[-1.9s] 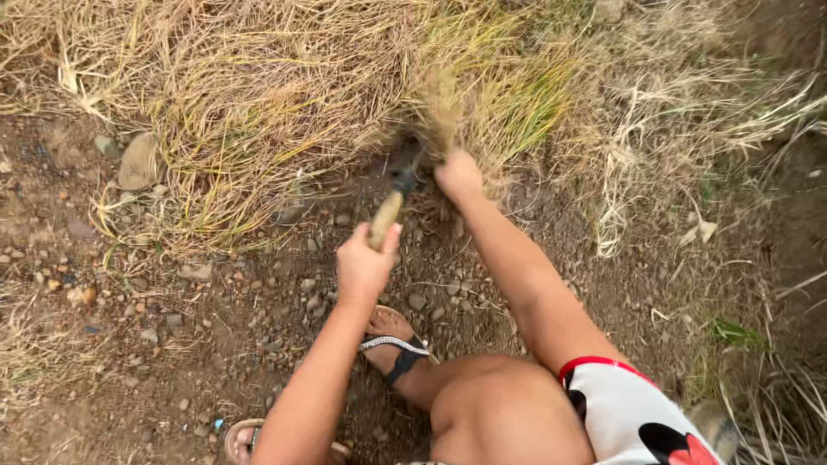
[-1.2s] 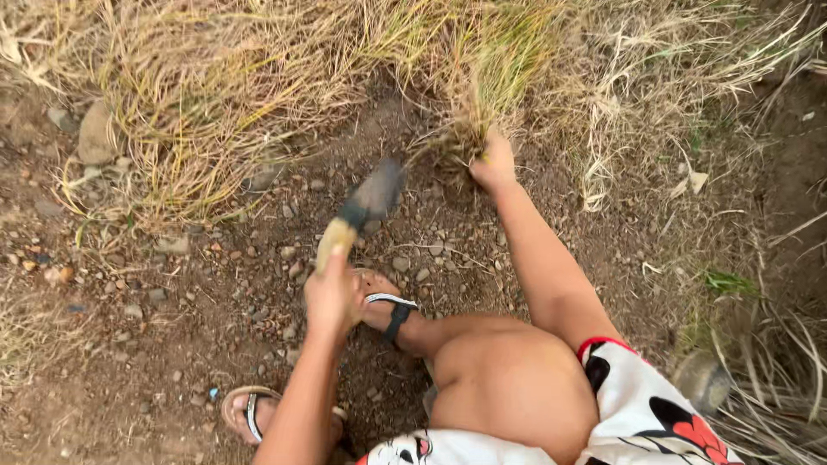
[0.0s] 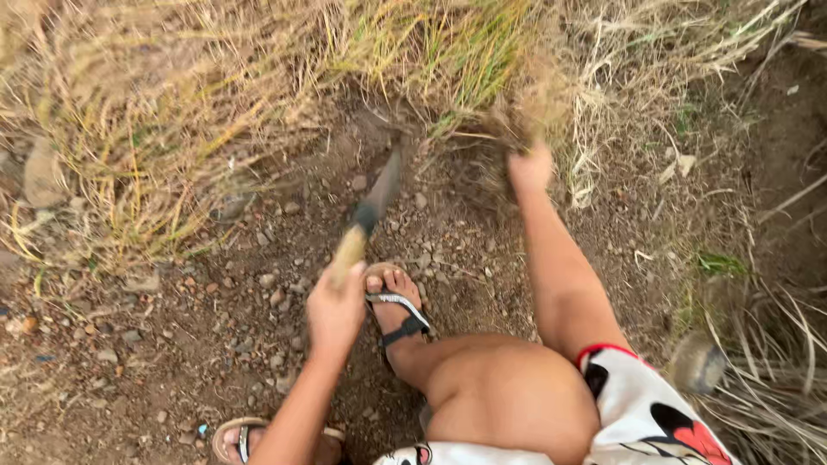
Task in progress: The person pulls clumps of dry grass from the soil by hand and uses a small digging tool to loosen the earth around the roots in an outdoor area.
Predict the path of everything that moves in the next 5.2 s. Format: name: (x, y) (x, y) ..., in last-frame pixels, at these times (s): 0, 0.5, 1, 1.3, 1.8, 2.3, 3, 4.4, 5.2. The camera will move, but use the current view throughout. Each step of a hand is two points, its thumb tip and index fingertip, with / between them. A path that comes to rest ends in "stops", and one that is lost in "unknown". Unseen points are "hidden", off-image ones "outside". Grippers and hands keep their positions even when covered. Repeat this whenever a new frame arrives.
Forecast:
wooden-handled digging knife: (366, 217) (370, 227) (368, 210) (412, 218) (356, 178) (351, 168) (361, 191) (418, 188) (369, 176)
bunch of dry grass: (519, 129) (468, 110) (432, 113) (480, 148) (491, 99) (388, 76) (553, 168) (470, 121) (686, 141)
left hand: (359, 268)/(353, 275) (356, 274)/(367, 288) (368, 247)/(370, 263) (403, 268)/(380, 265) (357, 218)/(363, 233) (357, 208)/(365, 229) (356, 241)/(359, 252) (408, 228)/(391, 228) (361, 213)/(369, 234)
right hand: (510, 151)/(519, 132) (460, 146)/(459, 121) (431, 155)/(430, 131) (485, 174)/(485, 165) (483, 131)/(492, 112) (402, 118)/(398, 98) (543, 197)/(553, 190) (459, 158)/(461, 142) (671, 145)/(686, 144)

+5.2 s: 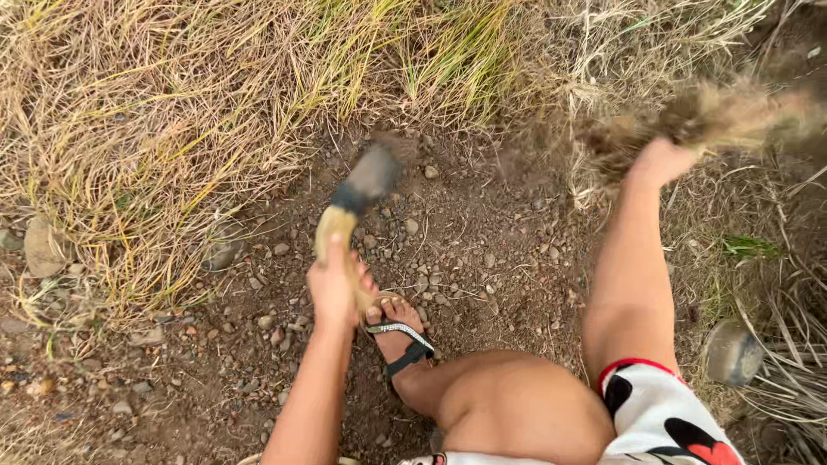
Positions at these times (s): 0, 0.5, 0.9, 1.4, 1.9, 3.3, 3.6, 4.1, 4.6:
wooden-handled digging knife: (346, 203) (351, 215) (357, 203) (368, 191) (388, 180) (374, 182) (420, 194) (326, 216) (320, 210)
bunch of dry grass: (678, 123) (404, 122) (386, 115) (508, 111) (417, 99) (424, 103) (471, 114) (525, 92) (526, 150)
left hand: (342, 239)/(353, 259) (351, 252)/(365, 269) (360, 247)/(360, 260) (366, 228)/(377, 247) (386, 219)/(394, 231) (379, 213)/(377, 222) (395, 234)/(393, 228) (343, 245)/(314, 259) (327, 257)/(314, 276)
right hand: (663, 128)/(680, 125) (410, 154)/(402, 123) (402, 153)/(400, 141) (510, 146)/(514, 125) (417, 136)/(403, 99) (414, 140)/(415, 131) (455, 173)/(460, 162) (515, 124)/(531, 114) (505, 179)/(512, 176)

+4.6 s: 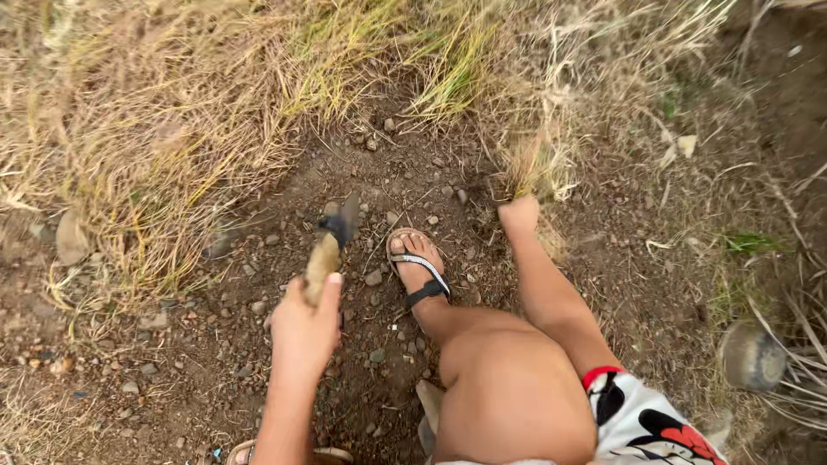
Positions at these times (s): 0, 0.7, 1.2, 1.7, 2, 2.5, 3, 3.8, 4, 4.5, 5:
wooden-handled digging knife: (332, 235) (361, 250) (384, 198) (414, 195) (381, 224) (410, 206) (402, 200) (394, 214) (433, 163) (415, 213) (448, 207)
bunch of dry grass: (527, 171) (451, 107) (417, 135) (525, 158) (533, 148) (455, 130) (477, 153) (506, 160) (519, 155) (574, 155) (504, 158)
left hand: (340, 278)/(328, 296) (354, 276)/(366, 295) (383, 221)/(385, 237) (412, 240)/(391, 241) (373, 252)/(378, 268) (407, 237)/(416, 258) (402, 225)/(398, 236) (384, 244)/(380, 242) (430, 214)/(415, 213) (410, 232)/(411, 252) (440, 235)/(443, 244)
right hand: (508, 199)/(515, 195) (450, 144)/(439, 107) (407, 170)/(413, 155) (516, 199)/(526, 199) (520, 159)/(530, 135) (448, 168)/(441, 139) (441, 178)/(451, 176) (475, 180)/(476, 177) (502, 173)/(518, 170) (556, 167)/(568, 157) (497, 194)/(494, 175)

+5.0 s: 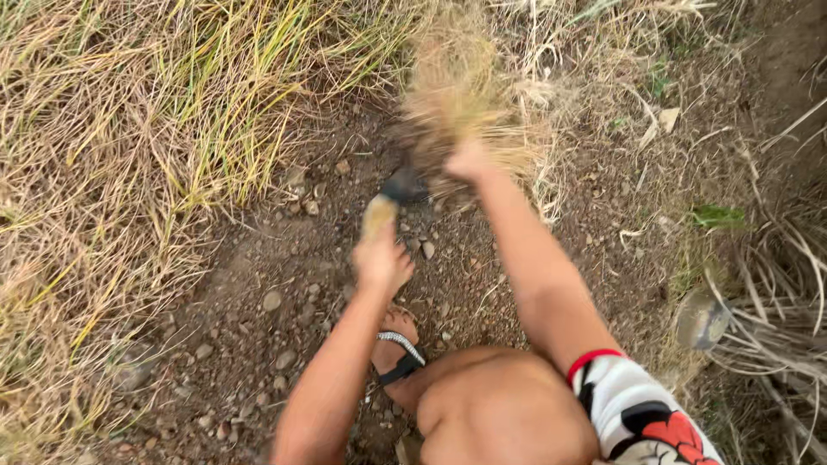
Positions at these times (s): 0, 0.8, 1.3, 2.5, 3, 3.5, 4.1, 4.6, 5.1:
wooden-handled digging knife: (390, 196) (424, 181) (322, 233) (291, 247) (290, 245) (294, 209) (135, 286) (98, 322) (330, 250)
bunch of dry grass: (459, 116) (484, 110) (590, 123) (445, 66) (382, 80) (363, 98) (167, 154) (385, 135) (459, 166)
left hand: (385, 231)/(389, 241) (407, 216)/(392, 212) (298, 273)/(304, 284) (310, 294)/(303, 293) (300, 306)/(277, 304) (284, 267)/(263, 260) (144, 325)/(99, 312) (113, 392)/(40, 404) (316, 317)/(249, 311)
right hand: (454, 160)/(450, 136) (469, 148)/(471, 153) (565, 137)/(573, 141) (429, 88)/(434, 72) (369, 119)/(380, 116) (348, 123)/(346, 118) (190, 182)/(147, 141) (366, 176)/(365, 146) (429, 194)/(439, 175)

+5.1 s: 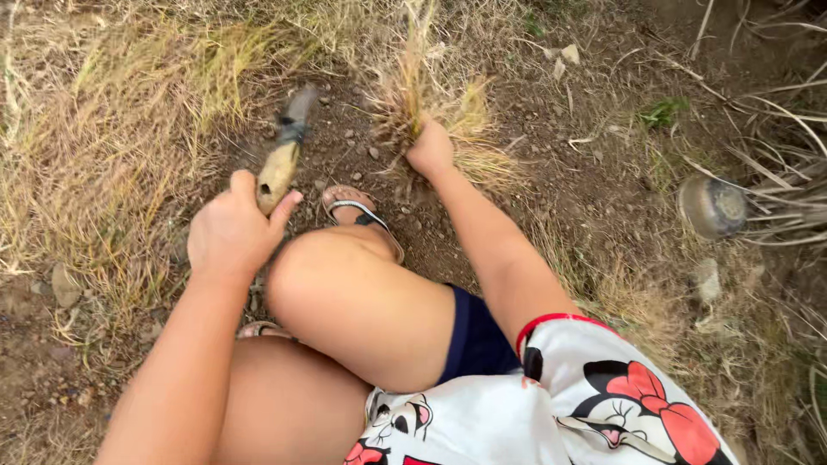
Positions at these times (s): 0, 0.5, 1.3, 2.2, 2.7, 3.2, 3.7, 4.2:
wooden-handled digging knife: (289, 139) (461, 205) (576, 303) (523, 138) (44, 252) (199, 455) (256, 429) (282, 456)
bunch of dry grass: (424, 114) (492, 209) (637, 318) hidden hidden hidden hidden hidden
left hand: (294, 194)/(247, 196) (451, 239)/(413, 224) (573, 312)/(554, 295) (519, 186)/(484, 158) (71, 278)/(43, 286) outside (299, 443)/(305, 442) outside/(330, 462)
right hand: (408, 145)/(411, 128) (481, 238)/(484, 216) (588, 334)/(621, 317) (542, 159)/(558, 140) (223, 126)/(220, 89) (175, 279)/(166, 268) (266, 315)/(248, 311) (247, 373)/(236, 360)

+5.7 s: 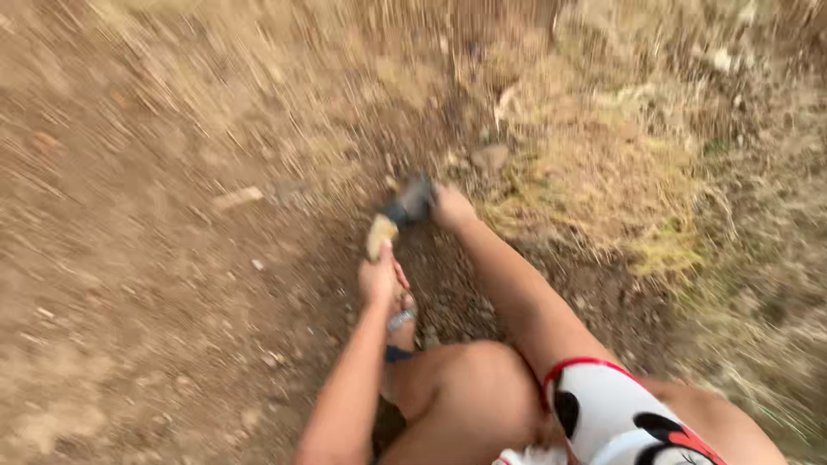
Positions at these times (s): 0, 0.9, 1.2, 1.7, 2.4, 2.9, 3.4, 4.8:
wooden-handled digging knife: (393, 216) (375, 251) (374, 271) (383, 263) (385, 261) (391, 247) (388, 264) (396, 237)
left hand: (385, 240)/(394, 260) (365, 284)/(383, 298) (363, 301)/(379, 317) (371, 301)/(381, 318) (372, 291)/(386, 301) (386, 272)/(397, 286) (379, 294)/(390, 307) (386, 269)/(392, 282)
right hand: (435, 201)/(436, 192) (448, 178)/(449, 176) (448, 187)/(443, 190) (436, 192)/(439, 190) (475, 180)/(473, 178) (471, 167)/(470, 164) stops

